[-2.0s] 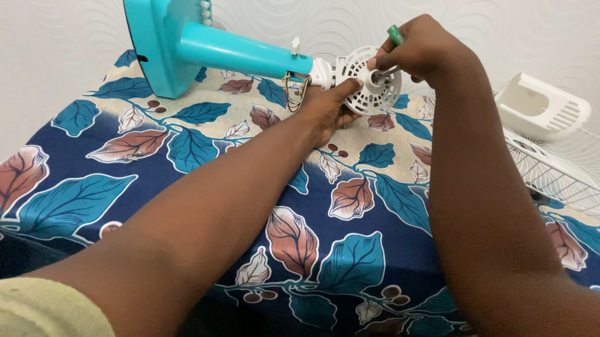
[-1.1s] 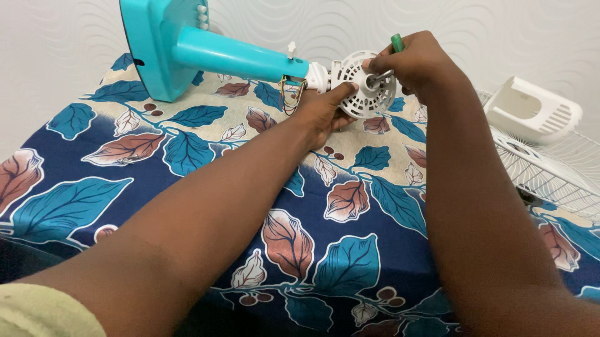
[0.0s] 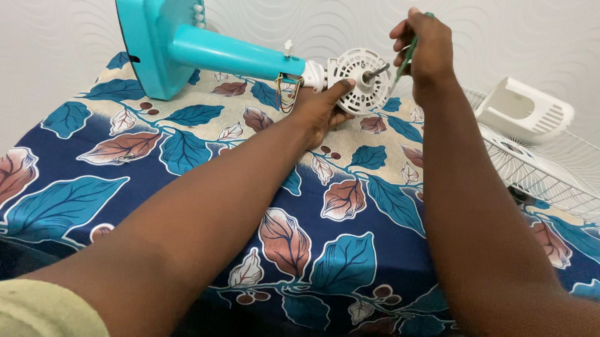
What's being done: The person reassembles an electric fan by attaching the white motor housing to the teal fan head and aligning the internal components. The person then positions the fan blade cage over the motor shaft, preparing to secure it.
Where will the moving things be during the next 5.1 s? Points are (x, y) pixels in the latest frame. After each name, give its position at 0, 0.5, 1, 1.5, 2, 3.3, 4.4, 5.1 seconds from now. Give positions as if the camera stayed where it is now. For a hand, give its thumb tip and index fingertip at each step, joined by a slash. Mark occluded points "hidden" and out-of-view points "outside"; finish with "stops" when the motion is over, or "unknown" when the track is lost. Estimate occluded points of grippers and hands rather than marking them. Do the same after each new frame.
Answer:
green-handled screwdriver: (407, 57) (401, 35) (400, 38) (399, 39) (398, 39) (376, 56) (395, 54) (394, 50)
right hand: (415, 10)/(400, 37) (398, 23)/(405, 29) (397, 36)/(400, 38) (396, 45)/(397, 34) (395, 47)/(395, 33) (383, 40)/(406, 56) (384, 59)/(407, 51) (381, 58)/(394, 49)

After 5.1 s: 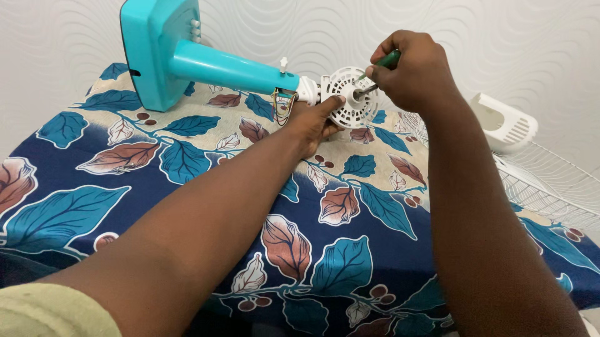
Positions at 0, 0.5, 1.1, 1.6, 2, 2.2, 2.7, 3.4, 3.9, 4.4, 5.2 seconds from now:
green-handled screwdriver: (381, 65) (371, 73) (371, 70) (364, 70) (376, 58) (379, 56) (381, 59) (381, 74) (378, 75) (375, 70) (382, 58)
right hand: (369, 71)/(381, 64) (370, 61)/(393, 68) (373, 54)/(397, 72) (364, 52)/(387, 64) (365, 57)/(381, 54) (369, 48)/(390, 72) (369, 51)/(376, 63) (371, 74)/(385, 64) (385, 59)/(394, 88) (375, 57)/(393, 71) (365, 58)/(379, 65)

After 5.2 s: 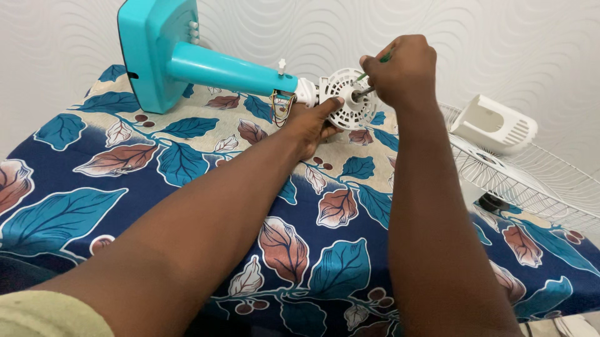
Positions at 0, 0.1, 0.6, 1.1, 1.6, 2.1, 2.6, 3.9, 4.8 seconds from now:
teal table fan with white motor housing: (246, 76) (246, 75) (246, 76) (244, 72) (236, 67) (229, 68) (227, 70) (226, 70) (231, 64)
green-handled screwdriver: (382, 61) (379, 60) (405, 79) (413, 80) (419, 71) (392, 83) (369, 93) (370, 95) (375, 90)
left hand: (341, 101)/(335, 98) (342, 102)/(335, 99) (323, 90)/(334, 96) (328, 84)/(328, 93) (320, 75)/(319, 88) (313, 77)/(313, 89) (301, 90)/(296, 98) (140, 153)/(117, 148) (337, 132)/(336, 125)
right hand: (365, 61)/(378, 68) (365, 54)/(375, 64) (427, 43)/(414, 70) (408, 61)/(397, 71) (412, 48)/(398, 62) (355, 77)/(336, 85) (354, 79)/(340, 86) (350, 79)/(341, 90) (358, 75)/(347, 80)

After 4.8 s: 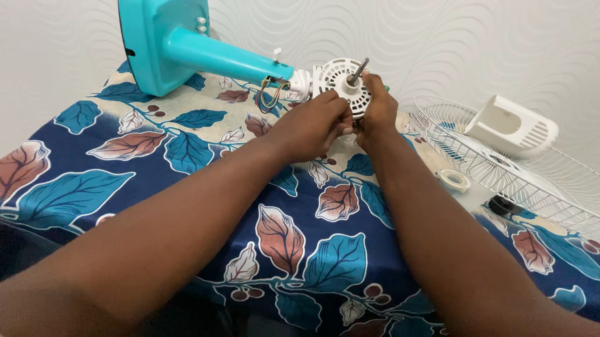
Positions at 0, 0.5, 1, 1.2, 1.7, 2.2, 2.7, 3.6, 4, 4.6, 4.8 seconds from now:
left hand: (346, 129)/(345, 123) (342, 125)/(337, 118) (340, 115)/(336, 110) (340, 101)/(334, 96) (333, 96)/(329, 90) (329, 70)/(327, 72) (330, 77)/(327, 77) (328, 92)/(330, 78) (314, 69)/(308, 66) (326, 97)/(316, 89) (324, 95)/(317, 89)

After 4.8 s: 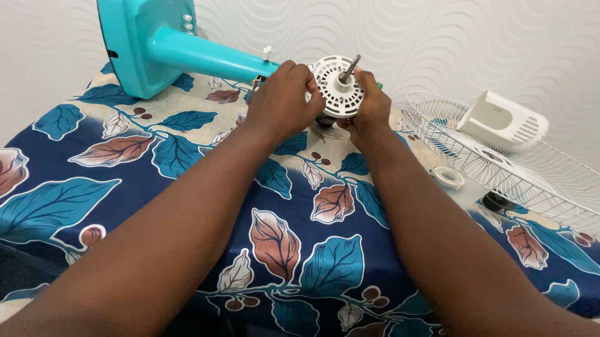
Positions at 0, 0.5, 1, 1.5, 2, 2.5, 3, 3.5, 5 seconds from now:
green-handled screwdriver: (380, 85) (380, 85) (379, 85) (378, 85) (380, 84) (382, 79) (367, 73) (361, 76) (386, 79)
small metal screw: hidden hidden (326, 84) (329, 76) (332, 68) (335, 61) (338, 61) (338, 60) (356, 76)
left hand: (316, 95)/(309, 89) (310, 88)/(302, 80) (323, 91)/(323, 80) (346, 99)/(344, 93) (337, 74)/(333, 68) (335, 55)/(330, 54) (336, 53)/(334, 56) (334, 54)/(339, 60) (315, 73)/(321, 90)
right hand: (359, 70)/(345, 81) (359, 69)/(346, 80) (359, 69)/(346, 79) (360, 71)/(346, 75) (360, 68)/(348, 72) (362, 65)/(350, 76) (340, 68)/(351, 68) (340, 66)/(344, 63) (358, 77)/(360, 71)

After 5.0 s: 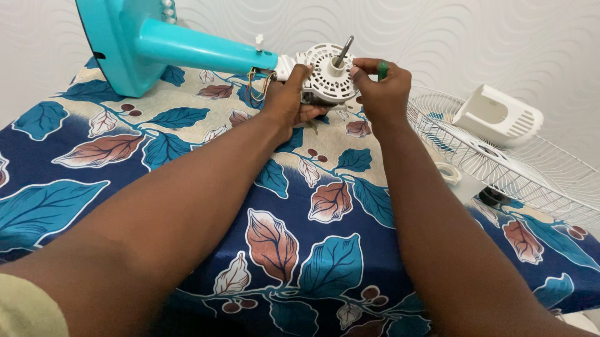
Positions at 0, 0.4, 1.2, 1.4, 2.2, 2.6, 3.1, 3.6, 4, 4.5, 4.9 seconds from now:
green-handled screwdriver: (382, 71) (380, 69) (373, 72) (372, 73) (375, 72) (374, 72) (381, 76) (384, 59) (383, 58) stops
right hand: (354, 69)/(356, 63) (352, 70)/(352, 67) (355, 71)/(355, 67) (351, 71)/(353, 67) (358, 69)/(361, 68) (353, 74)/(359, 71) (405, 39)/(377, 54) (371, 44)/(382, 57) (373, 43)/(382, 53) (364, 49)/(378, 53) (362, 49)/(381, 41)

